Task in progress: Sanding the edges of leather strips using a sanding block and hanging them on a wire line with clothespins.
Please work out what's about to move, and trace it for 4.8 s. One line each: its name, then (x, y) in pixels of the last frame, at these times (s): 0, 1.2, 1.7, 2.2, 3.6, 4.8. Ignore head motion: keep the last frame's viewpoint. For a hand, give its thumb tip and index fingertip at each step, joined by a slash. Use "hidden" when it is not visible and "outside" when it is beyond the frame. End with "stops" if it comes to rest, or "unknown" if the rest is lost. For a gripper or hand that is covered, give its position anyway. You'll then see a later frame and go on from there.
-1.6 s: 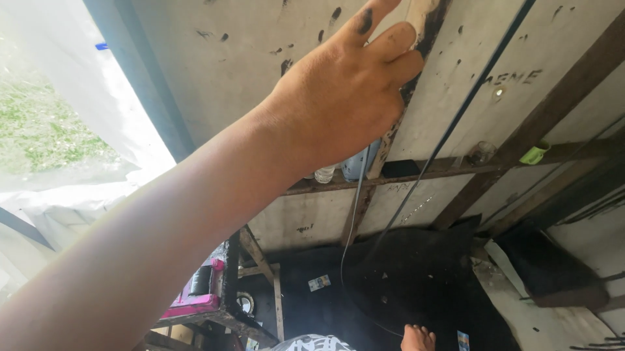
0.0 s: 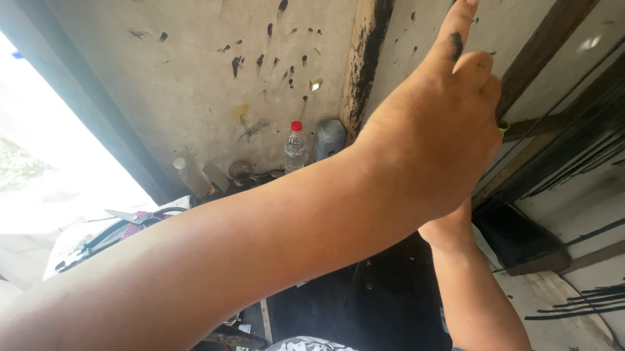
long black leather strip: hidden (414, 222) (483, 242) (588, 262) outside outside
right hand: (401, 182)/(422, 189) (475, 147)/(473, 143) (563, 174)/(561, 172) outside outside outside

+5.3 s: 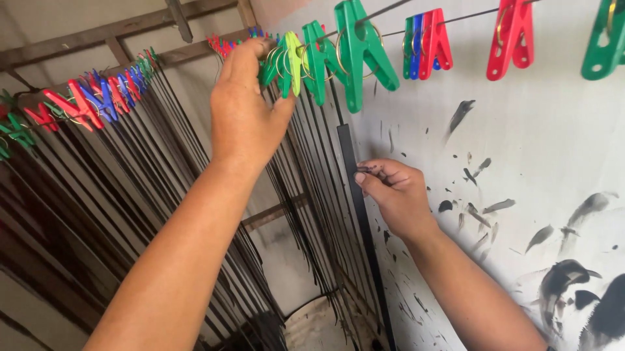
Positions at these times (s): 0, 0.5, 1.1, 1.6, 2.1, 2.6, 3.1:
long black leather strip: (366, 234) (349, 218) (338, 209) (334, 212) (334, 213) (335, 218) (328, 221)
green plastic clothespin: (270, 68) (265, 60) (269, 64) (273, 65) (272, 68) (270, 65) (271, 55)
left hand: (283, 95)/(270, 46) (244, 77)/(262, 41) (242, 55)/(247, 54) (241, 54)/(252, 57) (246, 51)/(258, 56) (244, 61)/(273, 36) (247, 48)/(264, 12)
right hand: (359, 176)/(358, 168) (336, 156)/(336, 150) (314, 139)/(313, 125) (305, 131)/(304, 120) (303, 130)/(303, 119) (311, 136)/(303, 128) (329, 160)/(308, 148)

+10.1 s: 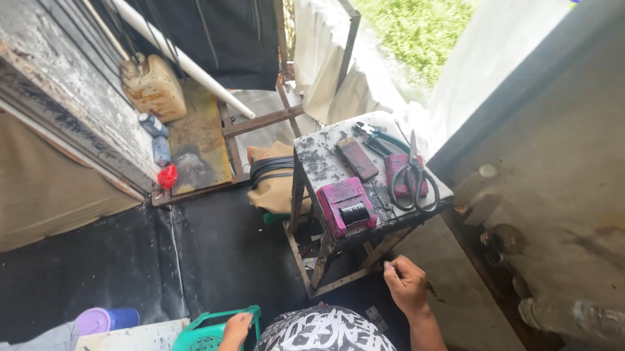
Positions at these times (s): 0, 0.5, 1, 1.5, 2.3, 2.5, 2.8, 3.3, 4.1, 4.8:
long black leather strip: (274, 176) (274, 176) (274, 176) (300, 168) (290, 160) (259, 180) (255, 193) (249, 144) (257, 145) (274, 156)
teal plastic stool: (213, 331) (196, 333) (196, 333) (196, 333) (196, 333) (196, 333) hidden hidden hidden hidden
left hand: (251, 314)/(253, 323) (264, 276)/(261, 277) (268, 187)/(268, 187) (265, 172)/(269, 172) (263, 175)/(263, 176) (255, 184)/(257, 184) (249, 188)/(258, 184) (252, 154)/(258, 149) (249, 127)/(251, 132) (246, 110)/(250, 117)
right hand: (388, 266)/(394, 281) (351, 267)/(353, 261) (329, 295)/(337, 297) outside (299, 288)/(301, 286) (272, 242)/(275, 230) (259, 231)/(265, 212) (271, 203)/(274, 196) (284, 214)/(286, 208) (323, 250)/(330, 237)

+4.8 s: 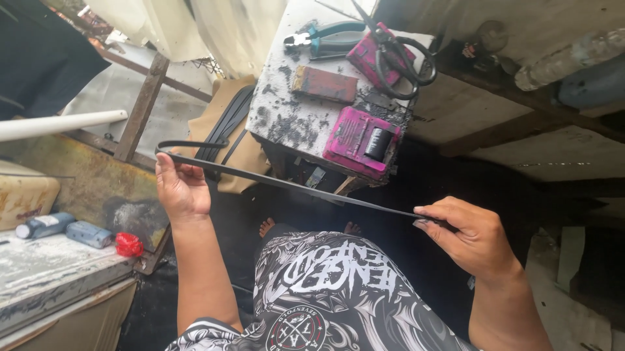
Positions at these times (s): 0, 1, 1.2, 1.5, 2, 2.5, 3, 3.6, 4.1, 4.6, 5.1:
long black leather strip: (264, 179) (272, 196) (319, 237) (299, 208) (274, 195) (279, 235) (283, 260) (289, 264) (295, 239) (306, 197) (285, 223)
reddish-brown sanding block: (324, 85) (324, 85) (324, 85) (324, 85) (321, 66) (296, 182) (302, 204) (289, 242) (308, 179) (316, 62) (320, 64)
left hand: (160, 155)/(171, 154) (308, 226)/(316, 219) (324, 239)/(319, 237) (293, 207)/(291, 197) (269, 200)/(261, 179) (275, 217)/(271, 186) (283, 230)/(283, 202) (287, 230)/(291, 202) (295, 224)/(293, 200) (296, 229)/(294, 214) (282, 215)/(284, 187)
right hand: (419, 226)/(417, 212) (348, 227)/(342, 233) (337, 230)/(330, 234) (341, 106)/(334, 84) (325, 90)/(330, 54) (301, 209)/(293, 181) (315, 243)/(298, 218) (315, 230)/(300, 214) (318, 212)/(297, 169) (308, 90)/(320, 51) (317, 91)/(329, 45)

